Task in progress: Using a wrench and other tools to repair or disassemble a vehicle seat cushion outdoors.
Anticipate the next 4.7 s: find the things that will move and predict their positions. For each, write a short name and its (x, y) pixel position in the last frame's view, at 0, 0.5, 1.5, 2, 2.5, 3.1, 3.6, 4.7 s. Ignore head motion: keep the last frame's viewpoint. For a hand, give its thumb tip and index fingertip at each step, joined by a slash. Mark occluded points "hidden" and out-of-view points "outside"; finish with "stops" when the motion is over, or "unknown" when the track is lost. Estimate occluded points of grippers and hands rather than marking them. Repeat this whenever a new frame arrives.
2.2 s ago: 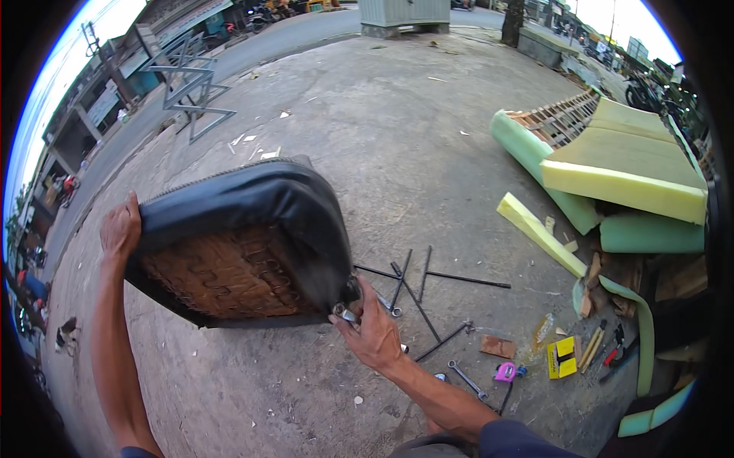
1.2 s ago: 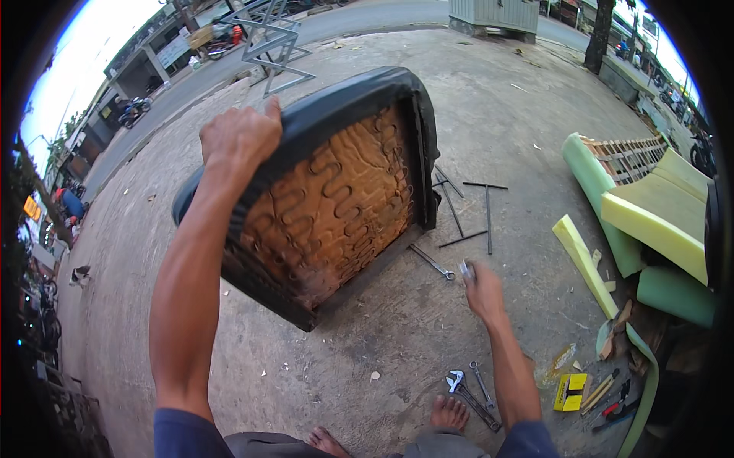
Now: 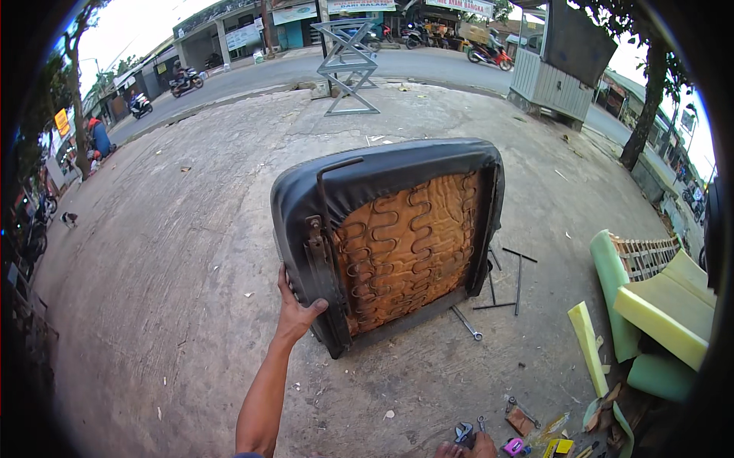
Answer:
black vehicle seat cushion: (392, 240) (388, 243) (383, 229) (390, 239) (391, 237) (379, 225) (405, 229) (395, 241)
silver adjustable wrench: (464, 435) (464, 435) (464, 435) (464, 435) (464, 435) (474, 446) (467, 442) (356, 221)
left hand: (326, 303)/(281, 264) (333, 220)/(289, 180) (324, 221)/(313, 207) (333, 156)/(319, 130) (340, 201)/(329, 197) (420, 449)/(429, 444) (284, 99)/(273, 102) (357, 159)/(333, 167)
right hand: (461, 443)/(470, 433) (378, 183)/(376, 173) (308, 135)/(327, 147) (385, 156)/(386, 138) outside outside/(484, 456) outside/(481, 447) (384, 241)/(401, 243)

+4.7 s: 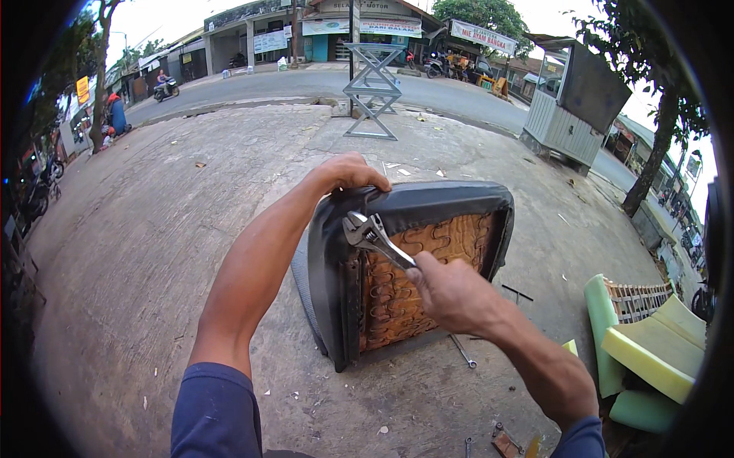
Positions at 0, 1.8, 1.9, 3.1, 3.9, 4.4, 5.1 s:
black vehicle seat cushion: (407, 269) (413, 266) (413, 265) (406, 258) (431, 257) (434, 253) (428, 260)
silver adjustable wrench: (388, 248) (379, 264) (383, 262) (445, 421) (457, 437) stops
black T-handle socket wrench: (499, 290) (499, 290) (499, 290) (499, 290) (499, 290) (499, 290) (527, 367)
left hand: (388, 190)/(363, 193) (385, 183)/(366, 172) (391, 181)/(370, 172) (364, 167)/(351, 178) (323, 144)/(323, 173) (315, 144)/(308, 168) (299, 147)/(288, 166)
right hand: (414, 270)/(425, 272) (405, 275)/(418, 278) (407, 282)/(422, 283) (448, 424)/(446, 434) (491, 338)/(496, 333) (480, 336)/(480, 337) (513, 415)/(507, 419)

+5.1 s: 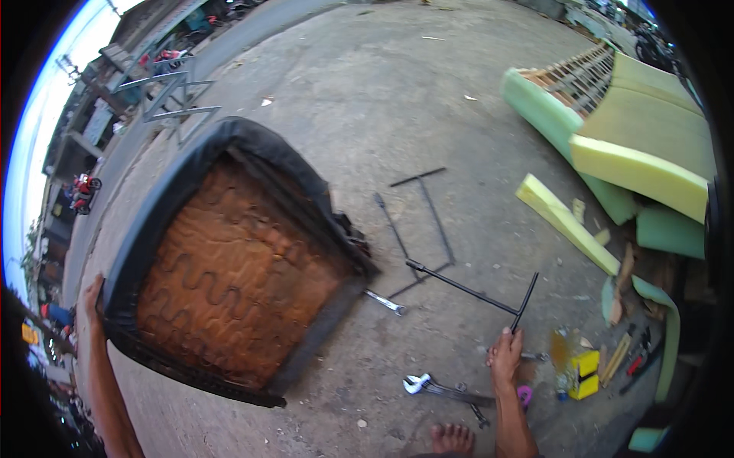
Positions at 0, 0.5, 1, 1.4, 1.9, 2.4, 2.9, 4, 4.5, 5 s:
black vehicle seat cushion: (235, 263) (246, 272) (248, 283) stops
black T-handle socket wrench: (468, 291) (490, 317) (496, 325) stops
gray T-handle socket wrench: (436, 220) (436, 220) (436, 220) (436, 220) (436, 220) (436, 220) (436, 220) (436, 220) (433, 213) (466, 265)
left hand: (98, 268)/(107, 288) (94, 280)/(105, 293) (235, 416)/(237, 418) (210, 390)/(212, 389) (222, 386)/(224, 384) (219, 392)/(221, 390) (223, 397)/(225, 395) (223, 396)/(226, 395) (228, 408)/(230, 406) (231, 400)/(233, 398)
right hand: (504, 326)/(500, 334) (515, 362)/(521, 355) (437, 371)/(436, 362) (423, 436)/(434, 433) (421, 437)/(430, 420) (418, 435)/(423, 423) (422, 432)/(426, 424) (419, 428)/(424, 423) (443, 253)/(450, 245) (514, 356)/(516, 355)

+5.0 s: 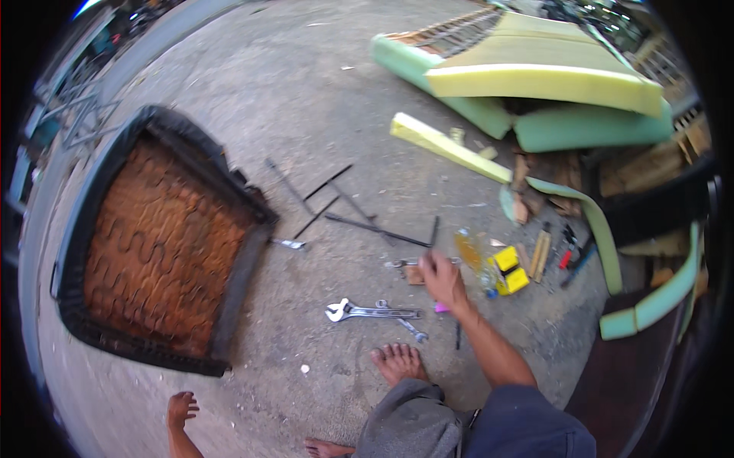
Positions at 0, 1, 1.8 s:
left hand: (189, 394)/(192, 394) (255, 353)/(264, 357) (187, 383)/(190, 380)
right hand: (421, 262)/(425, 264) (443, 424)/(443, 415) (392, 337)/(393, 332)

